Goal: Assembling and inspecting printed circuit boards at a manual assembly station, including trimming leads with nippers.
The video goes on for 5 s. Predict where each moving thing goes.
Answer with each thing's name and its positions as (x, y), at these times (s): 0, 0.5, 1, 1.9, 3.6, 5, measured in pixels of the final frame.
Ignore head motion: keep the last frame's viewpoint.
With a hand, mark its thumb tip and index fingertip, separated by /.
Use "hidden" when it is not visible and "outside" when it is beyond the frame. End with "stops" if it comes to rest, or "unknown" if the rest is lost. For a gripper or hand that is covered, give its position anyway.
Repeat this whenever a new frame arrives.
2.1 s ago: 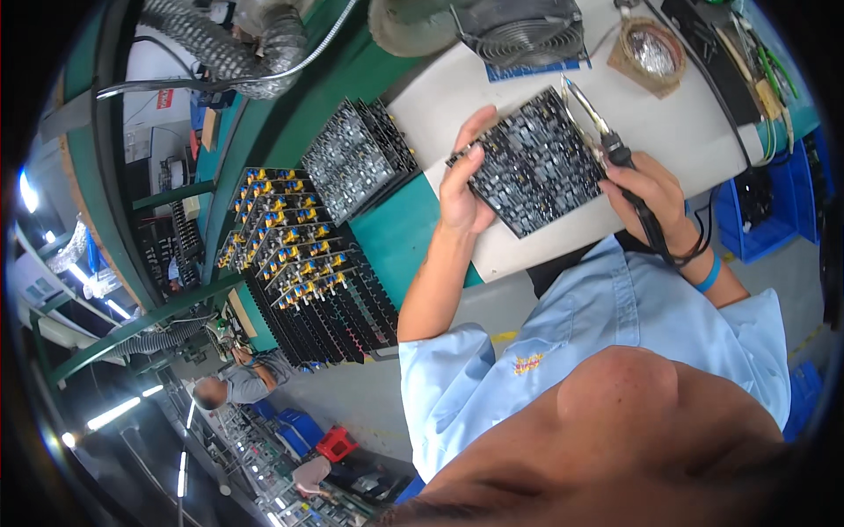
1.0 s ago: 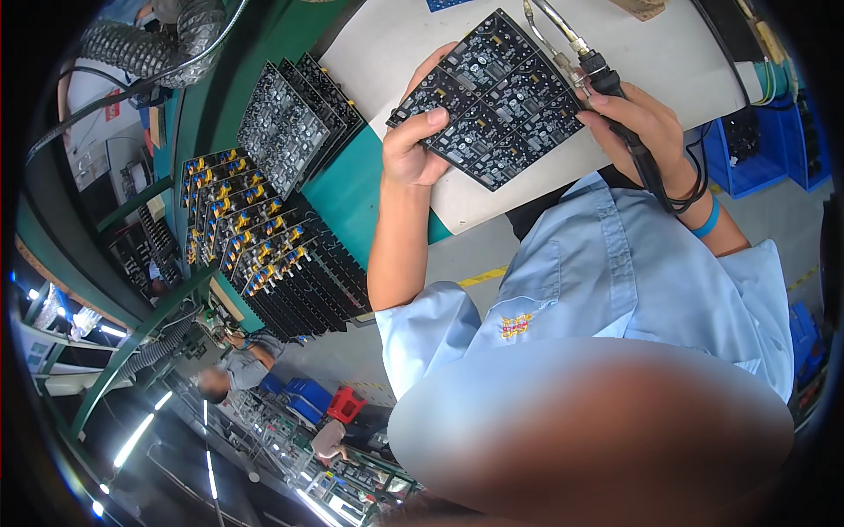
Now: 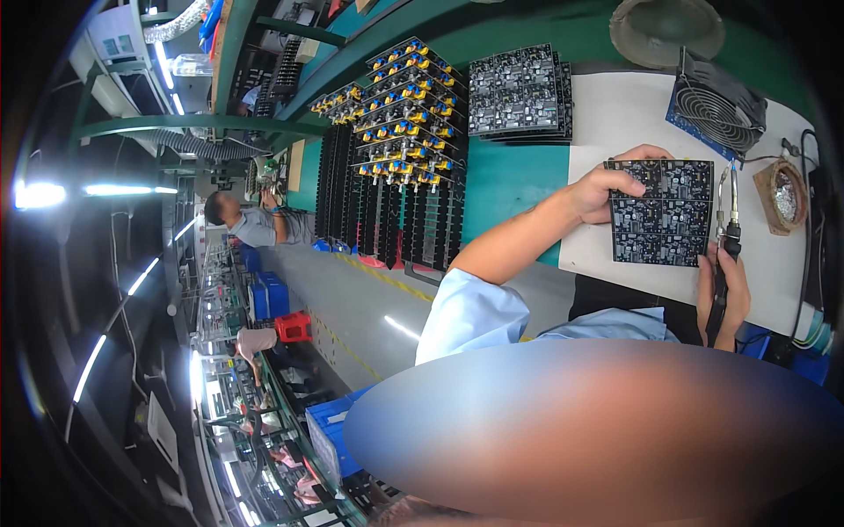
black circuit board panel: (661, 211) (691, 172) (687, 171) (681, 171) (684, 166) (677, 165)
soldering iron with black handle: (729, 253) (743, 215) (744, 212) (726, 230) (736, 211) (724, 209)
left hand: (633, 191)/(667, 156) (665, 148)/(685, 129) (664, 142)/(683, 129) (661, 152)/(680, 134) (665, 139)/(674, 130) (650, 140)/(665, 121)
right hand: (706, 260)/(720, 246) (725, 225)/(734, 209) (726, 225)/(737, 208) (718, 249)/(722, 227) (718, 221)/(725, 207) (699, 224)/(713, 205)

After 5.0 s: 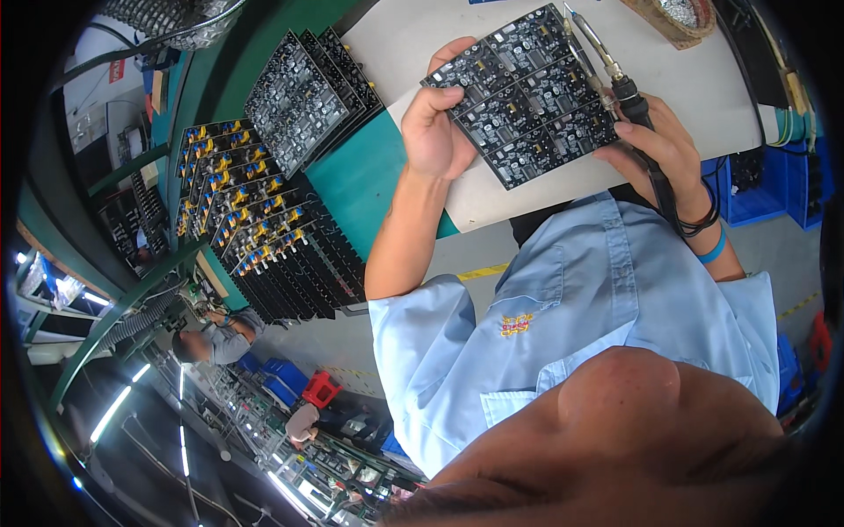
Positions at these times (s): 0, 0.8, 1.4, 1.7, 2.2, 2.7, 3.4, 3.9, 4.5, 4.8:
left hand: (460, 90)/(468, 41) (454, 94)/(456, 54) (455, 91)/(457, 51) (458, 90)/(458, 51) (463, 90)/(463, 48) (449, 87)/(461, 48) (428, 78)/(455, 46) (423, 78)/(454, 43) (417, 82)/(453, 47) (417, 83)/(455, 47)

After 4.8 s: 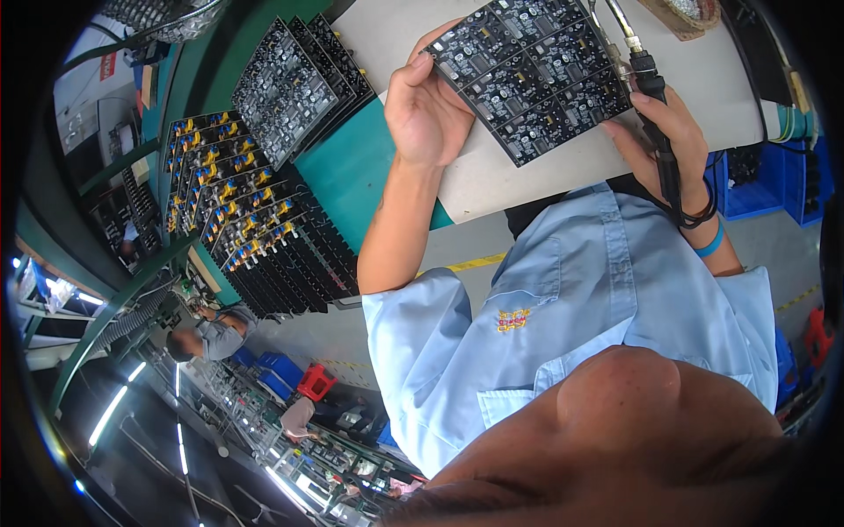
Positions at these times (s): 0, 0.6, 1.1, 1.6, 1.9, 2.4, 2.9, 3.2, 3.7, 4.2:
black circuit board panel: (530, 75) (595, 42) (685, 116) (712, 276) (682, 206) (670, 118) (556, 126) (531, 119) (526, 117) (522, 116)
soldering iron with black handle: (651, 87) (697, 79) (769, 160) (767, 259) (770, 245) (742, 165) (671, 150) (650, 135) (648, 131) (643, 127)
left hand: (412, 62)/(454, 24) (517, 47)/outside (596, 91)/(575, 26) unknown
right hand: (615, 129)/(629, 94) (673, 116)/(690, 86) (734, 198)/(771, 184) (719, 279)/(759, 287) (721, 269)/(762, 275) (711, 191)/(742, 183) (626, 179)/(651, 164) (608, 166)/(628, 146) (605, 159)/(623, 140) (601, 156)/(618, 136)

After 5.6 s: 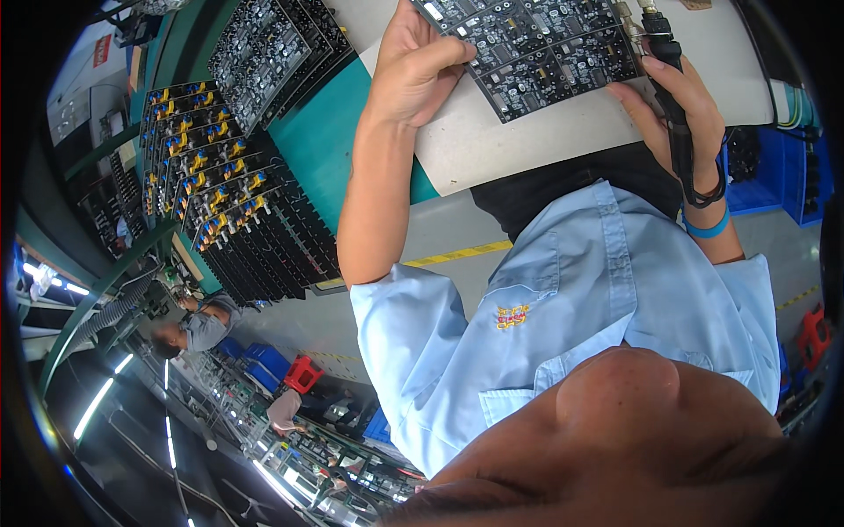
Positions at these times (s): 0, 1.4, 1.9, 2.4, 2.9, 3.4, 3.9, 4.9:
black circuit board panel: (527, 40) (529, 42) (528, 40) (528, 40) (510, 58) (563, 146) (521, 242) (595, 264)
soldering iron with black handle: (666, 55) (667, 56) (666, 53) (666, 51) (672, 92) (744, 159) (778, 209) (754, 326)
left hand: (473, 58)/outside (467, 59)/outside (466, 58)/outside (467, 58)/outside (439, 64)/outside (475, 167)/(452, 54) (513, 305)/(435, 252) (635, 279)/(454, 186)
right hand: (615, 91)/(644, 59) (616, 90)/(646, 60) (615, 89)/(645, 59) (614, 88)/(646, 56) (617, 125)/(640, 89) (671, 185)/(728, 157) (683, 244)/(768, 212) (628, 332)/(762, 319)

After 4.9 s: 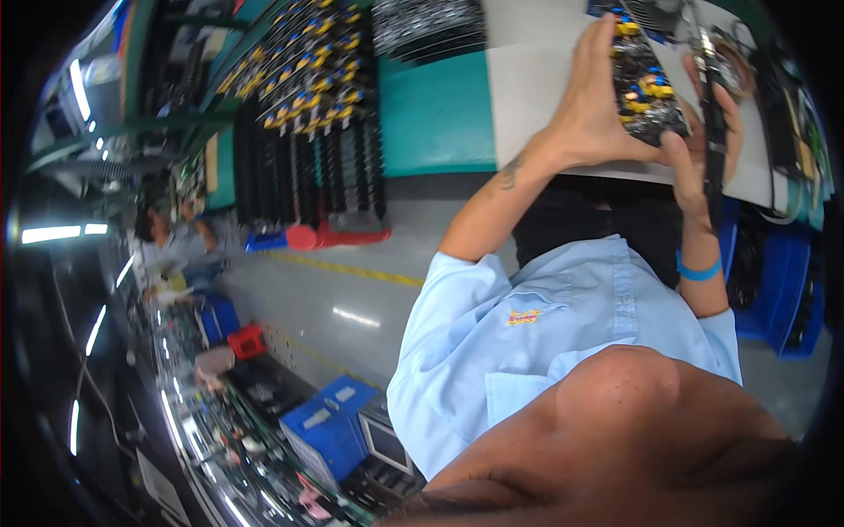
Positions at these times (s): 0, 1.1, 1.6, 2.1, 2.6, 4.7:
soldering iron with black handle: (713, 95) (672, 207) (630, 229) (579, 192) (577, 169) (669, 196)
right hand: (662, 137)/(713, 87) (637, 203)/(654, 168) (602, 229)/(618, 198) (558, 202)/(570, 171) (557, 182)/(566, 150) (637, 217)/(660, 185)

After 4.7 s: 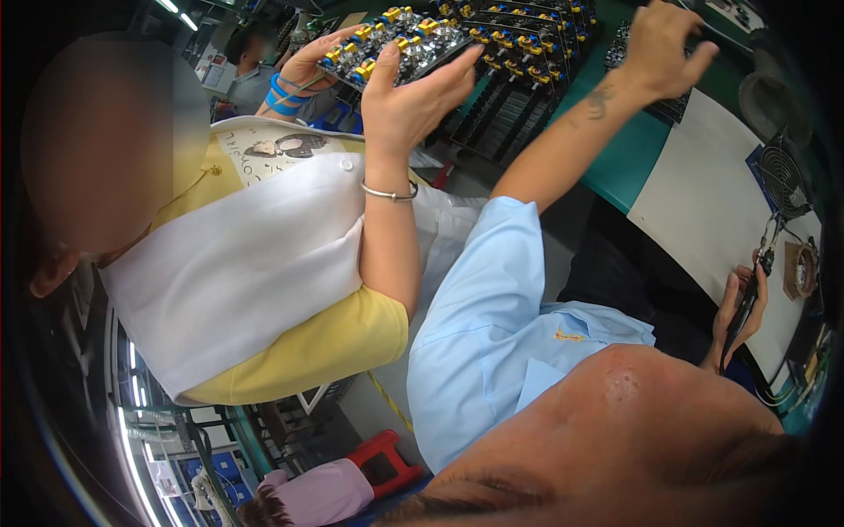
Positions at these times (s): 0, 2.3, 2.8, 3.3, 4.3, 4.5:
soldering iron with black handle: (760, 274) (771, 237) (771, 237) (769, 238) (775, 240) (774, 247)
left hand: (546, 39)/(530, 34) (738, 118)/(727, 117) (738, 116)/(728, 116) (737, 118)/(725, 118) (724, 73)/(683, 30) (706, 74)/(662, 29)
right hand: (735, 278)/(758, 264) (748, 244)/(767, 229) (748, 241)/(767, 227) (746, 245)/(765, 229) (750, 247)/(770, 233) (749, 252)/(770, 239)

